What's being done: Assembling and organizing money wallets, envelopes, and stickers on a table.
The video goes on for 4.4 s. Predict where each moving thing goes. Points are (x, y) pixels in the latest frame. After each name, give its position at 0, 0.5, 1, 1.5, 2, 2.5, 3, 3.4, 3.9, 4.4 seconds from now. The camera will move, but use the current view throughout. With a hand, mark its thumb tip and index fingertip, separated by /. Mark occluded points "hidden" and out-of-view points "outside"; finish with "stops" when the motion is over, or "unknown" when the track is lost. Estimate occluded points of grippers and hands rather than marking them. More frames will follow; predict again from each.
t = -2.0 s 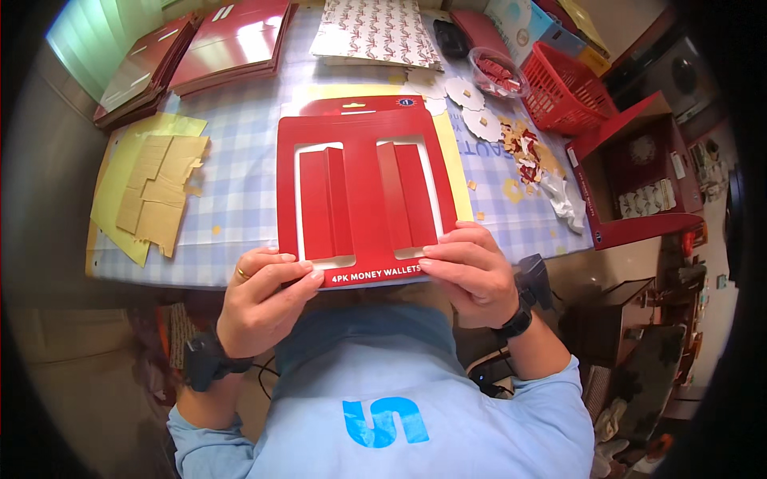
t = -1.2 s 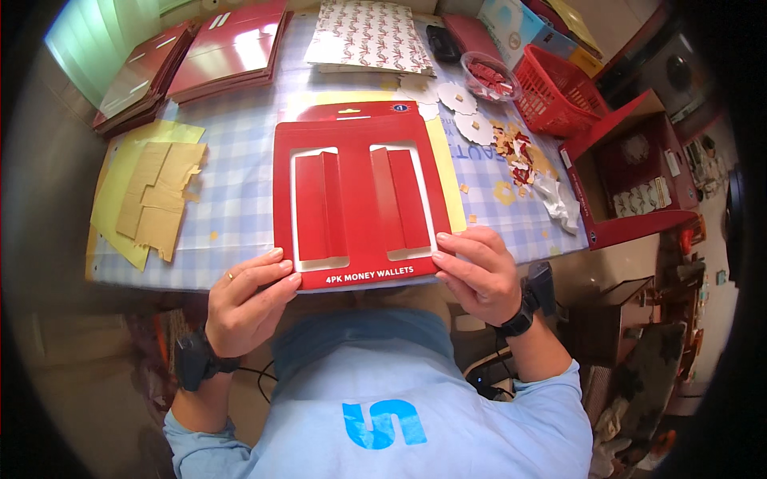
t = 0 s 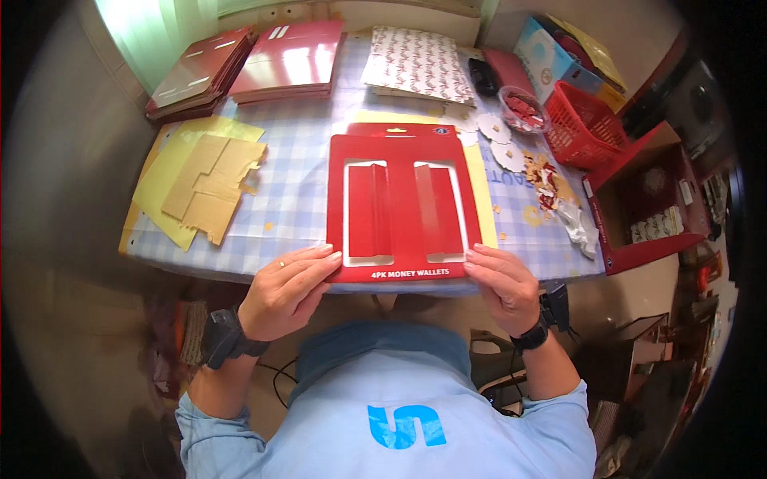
red money wallet box with two windows: (401, 204) (405, 197) (451, 161) (434, 331) (422, 309) (420, 300) (413, 297) (398, 300) (394, 314) (395, 306)
left hand: (321, 283)/(337, 259) (342, 286)/(355, 275) (350, 193)/(376, 183) (372, 264)/(385, 247) (396, 249)/(414, 233) (392, 244)/(413, 233) (382, 237)/(400, 224) (366, 246)/(386, 233) (352, 272)/(378, 253) (363, 261)/(384, 244)
right hand: (481, 277)/(468, 266) (478, 281)/(472, 262) (523, 183)/(529, 164) (510, 258)/(505, 244) (476, 249)/(466, 235) (472, 244)/(462, 233) (453, 161)/(450, 145) (416, 170)/(418, 167) (420, 217)/(417, 175) (402, 189)/(405, 187)

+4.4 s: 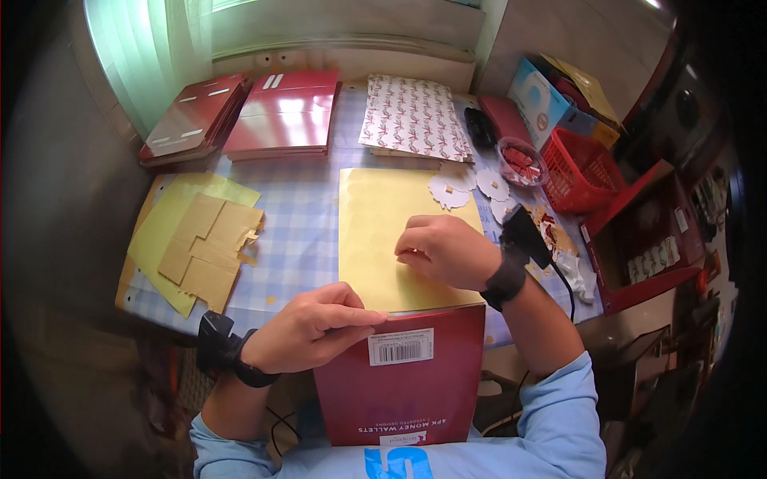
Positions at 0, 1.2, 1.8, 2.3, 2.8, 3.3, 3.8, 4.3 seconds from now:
small clear round sticker: hidden hidden hidden hidden hidden hidden (393, 254) (412, 302)
right hand: (403, 258)/(405, 255) (387, 263)/(388, 257) (387, 261)/(389, 256) (388, 262)/(389, 257) (392, 258)/(388, 256) (393, 277)/(399, 274) (401, 251)/(397, 248) (431, 302)/(429, 298)

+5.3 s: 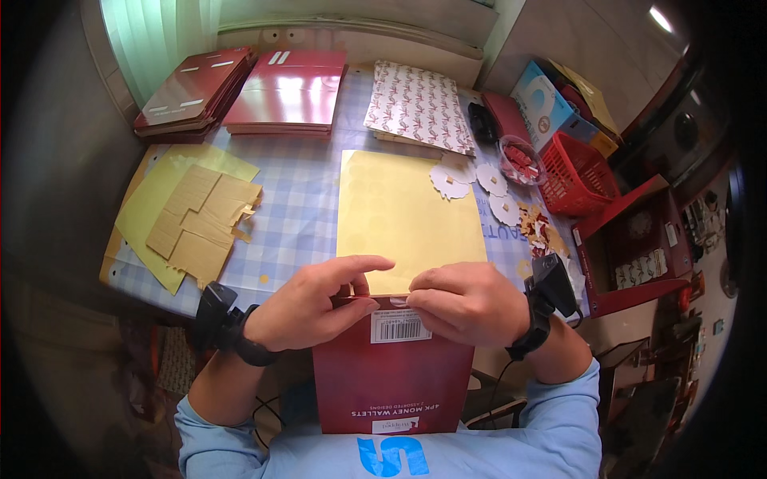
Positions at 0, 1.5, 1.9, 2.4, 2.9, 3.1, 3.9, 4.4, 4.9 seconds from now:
red money wallet box with two windows: (393, 364) (477, 354) (525, 396) (530, 313) (416, 295) (409, 292) stops
left hand: (369, 309)/(388, 284) (389, 336)/(425, 328) (448, 399)/(466, 389) (356, 295)/(366, 299) (328, 307)/(328, 289) (330, 306)/(324, 283) stops
right hand: (423, 310)/(421, 303) (517, 361)/(517, 337) (548, 395)/(560, 372) (509, 401)/(511, 384) (398, 381)/(395, 354) (471, 309)/(476, 285) (493, 251)/(485, 250) (493, 254)/(487, 252) (483, 272)/(480, 269)

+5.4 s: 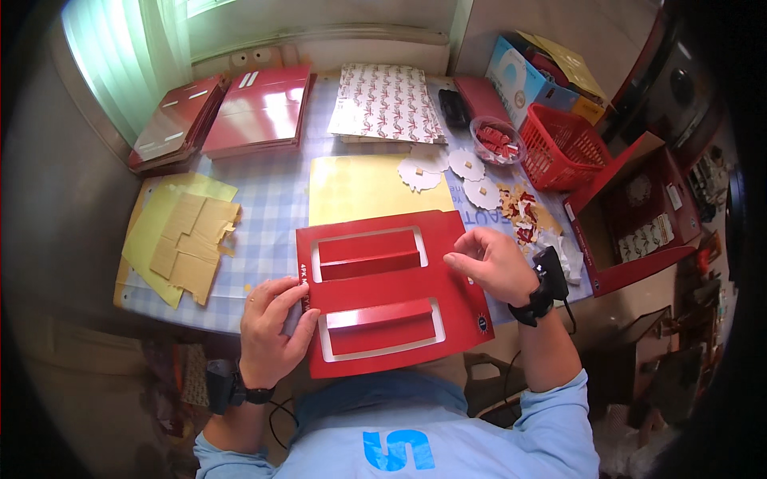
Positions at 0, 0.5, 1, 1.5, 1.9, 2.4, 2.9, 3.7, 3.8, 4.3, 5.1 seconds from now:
red money wallet box with two windows: (387, 287) (380, 289) (379, 286) (383, 286) (376, 294) (373, 298) (374, 297) (377, 299) (378, 299) (380, 301) (376, 291)
left hand: (308, 314)/(302, 289) (366, 333)/(362, 274) (368, 333)/(361, 261) (373, 333)/(371, 272) (370, 334)/(364, 273) (351, 337)/(341, 288) (354, 336)/(355, 267) (360, 337)/(350, 268) (360, 337)/(350, 268) (354, 339)/(364, 285) (371, 329)/(366, 272)
right hand: (449, 259)/(458, 258) (445, 258)/(451, 223) (429, 263)/(421, 249) (440, 261)/(431, 233) (400, 327)/(379, 265) (382, 336)/(381, 274) (376, 338)/(380, 270) (377, 344)/(376, 264) (380, 344)/(377, 266) (408, 335)/(395, 278) (445, 301)/(425, 284)

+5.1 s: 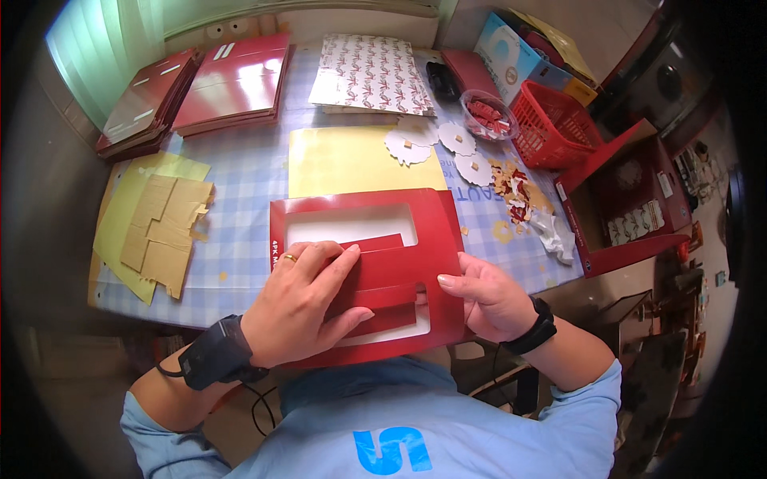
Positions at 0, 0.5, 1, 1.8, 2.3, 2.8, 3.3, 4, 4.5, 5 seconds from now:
red money wallet box with two windows: (366, 273) (368, 275) (368, 272) (360, 268) (359, 268) (357, 260) stops
left hand: (362, 315)/(354, 252) (362, 312)/(361, 252) (351, 301)/(359, 257) (313, 296)/(343, 268) (313, 292)/(334, 261) (311, 283)/(342, 240) unknown
right hand: (442, 283)/(418, 264) (434, 274)/(416, 248) (445, 274)/(461, 203) (398, 279)/(376, 249) (380, 277)/(371, 244) (390, 273)/(364, 230) (364, 327)/(358, 241) (371, 310)/(360, 237) (367, 313)/(352, 245) (390, 283)/(357, 253)

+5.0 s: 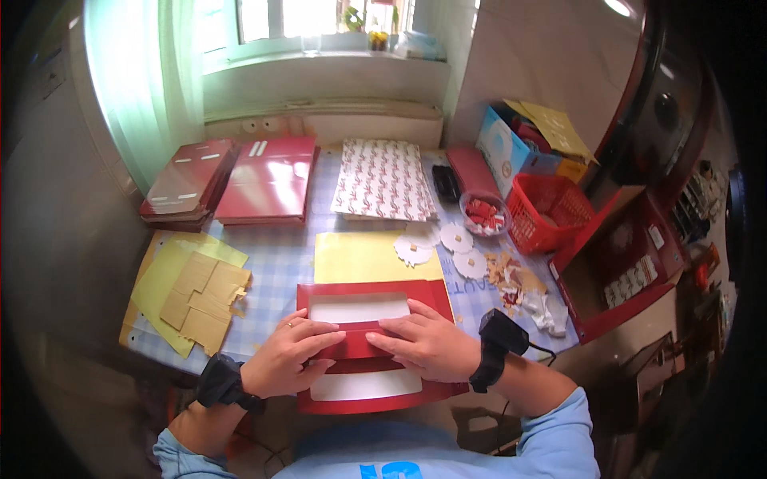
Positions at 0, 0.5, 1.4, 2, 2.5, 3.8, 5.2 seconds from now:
red money wallet box with two windows: (373, 344) (360, 331) stops
glossy red card sheet: (267, 178) (267, 178) (267, 178) (271, 179) (271, 174) (369, 240) (359, 249)
left hand: (326, 361)/(344, 336) (312, 320)/(312, 291) (275, 237)/(264, 222) (261, 222)/(227, 211) (272, 223)/(246, 209) (307, 230)/(241, 191) (355, 260)/(338, 215)
right hand: (397, 361)/(369, 337) (386, 326)/(375, 302) (314, 202)/(327, 210) (312, 205)/(320, 206) (317, 195)/(320, 185) (497, 153)/(488, 137) (377, 284)/(373, 239)

